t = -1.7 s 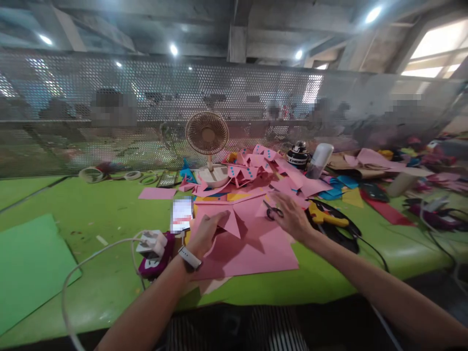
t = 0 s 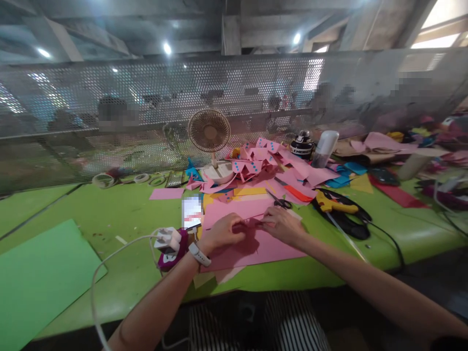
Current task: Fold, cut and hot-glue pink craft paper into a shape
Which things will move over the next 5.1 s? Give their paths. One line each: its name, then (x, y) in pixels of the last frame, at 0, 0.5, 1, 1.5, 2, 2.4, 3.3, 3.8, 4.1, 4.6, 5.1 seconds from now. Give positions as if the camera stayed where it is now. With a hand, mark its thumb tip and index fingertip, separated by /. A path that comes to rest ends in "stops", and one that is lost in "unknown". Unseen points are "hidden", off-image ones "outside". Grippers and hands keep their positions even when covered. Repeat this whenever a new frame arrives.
left hand: (242, 235)/(249, 226) (247, 232)/(251, 231) (247, 232)/(252, 231) (247, 233)/(249, 233) (245, 234)/(248, 230) (248, 240)/(250, 230) (264, 247)/(253, 238) (264, 246)/(253, 238) (265, 247)/(252, 242) (266, 251)/(252, 242) (270, 253)/(253, 243)
right hand: (258, 224)/(260, 225) (258, 215)/(256, 214) (257, 223)/(251, 223) (256, 220)/(252, 220) (256, 221)/(252, 221) (256, 218)/(252, 220) (257, 221)/(255, 223) (257, 220)/(255, 222) (258, 220)/(255, 221) (258, 240)/(250, 228) (261, 249)/(253, 226)

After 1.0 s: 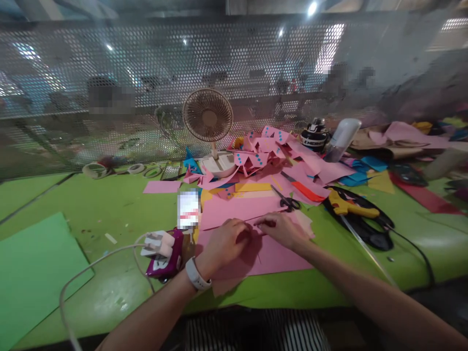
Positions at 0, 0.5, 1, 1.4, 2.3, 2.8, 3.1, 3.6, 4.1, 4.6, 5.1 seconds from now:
left hand: (250, 237)/(254, 235) (249, 238)/(251, 237) (247, 238)/(251, 234) (250, 245)/(252, 234) (268, 255)/(255, 242) (268, 254)/(255, 243) (269, 255)/(254, 247) (271, 259)/(255, 247) (276, 264)/(255, 248) (275, 262)/(256, 239) (276, 265)/(257, 238)
right hand: (261, 226)/(253, 226) (259, 222)/(254, 222) (260, 223)/(255, 222) (260, 220)/(255, 222) (261, 222)/(258, 224) (261, 222)/(258, 223) (262, 222)/(258, 223) (262, 246)/(252, 231) (264, 256)/(256, 229) (265, 254)/(256, 228) (274, 245)/(270, 222)

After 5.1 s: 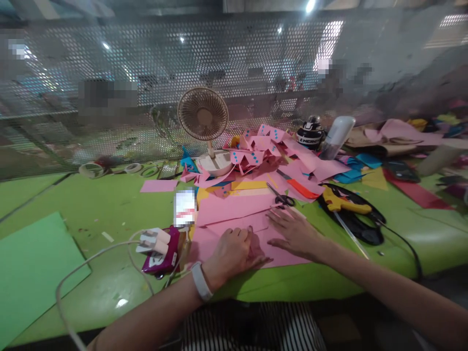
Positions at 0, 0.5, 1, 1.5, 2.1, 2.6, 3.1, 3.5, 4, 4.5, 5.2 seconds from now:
folded pink paper piece: (241, 220) (241, 221) (240, 221) (240, 222) (246, 222) (246, 223) (241, 226) (239, 228) (238, 230) (237, 227) (236, 224)
left hand: (269, 260)/(252, 235) (268, 259)/(248, 245) (270, 260)/(252, 234) (268, 258)/(251, 242) (265, 235)/(244, 240) (249, 230)/(236, 242) (240, 248)/(233, 222) (239, 247)/(233, 222) (245, 260)/(233, 222) (245, 263)/(233, 223) (248, 268)/(244, 239)
right hand: (268, 242)/(264, 220) (252, 233)/(264, 232) (265, 232)/(275, 231) (259, 235)/(270, 233) (260, 238)/(271, 233) (259, 238)/(271, 233) (258, 244)/(272, 240) (248, 250)/(267, 252) (252, 243)/(264, 250) unknown

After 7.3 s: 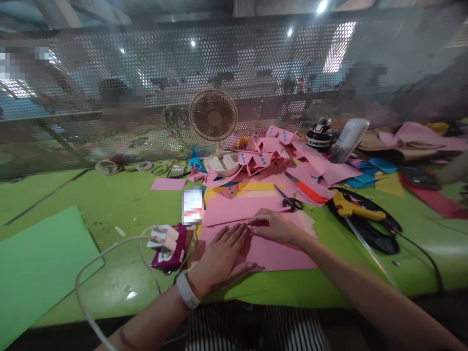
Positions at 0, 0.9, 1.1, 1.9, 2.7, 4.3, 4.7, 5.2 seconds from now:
left hand: (254, 267)/(251, 230) (254, 269)/(254, 232) (255, 269)/(254, 232) (257, 274)/(253, 233) (253, 275)/(253, 235) (248, 243)/(232, 249) (240, 246)/(223, 257) (236, 222)/(233, 227)
right hand: (251, 230)/(247, 226) (254, 224)/(251, 224) (255, 225)/(251, 225) (258, 236)/(262, 240) (258, 238)/(263, 239) (256, 240)/(262, 238) (258, 238)/(262, 239) (262, 234)/(260, 227)

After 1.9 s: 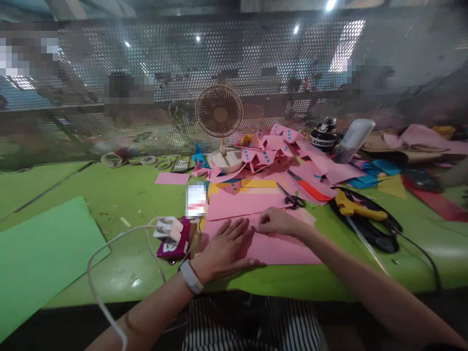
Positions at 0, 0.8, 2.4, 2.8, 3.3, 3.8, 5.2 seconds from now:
folded pink paper piece: (247, 218) (247, 220) (249, 220) (248, 222) (249, 218) (250, 222) (255, 231)
left hand: (258, 266)/(255, 228) (255, 267)/(255, 230) (250, 237)/(234, 243) (242, 240)/(226, 249) (239, 216)/(235, 222) (240, 218)/(239, 219) (264, 242)/(263, 222)
right hand: (260, 231)/(264, 235) (260, 232)/(264, 233) (258, 234)/(264, 232) (260, 233)/(264, 233) (264, 229)/(262, 222) (271, 224)/(266, 227) (270, 221)/(267, 219)

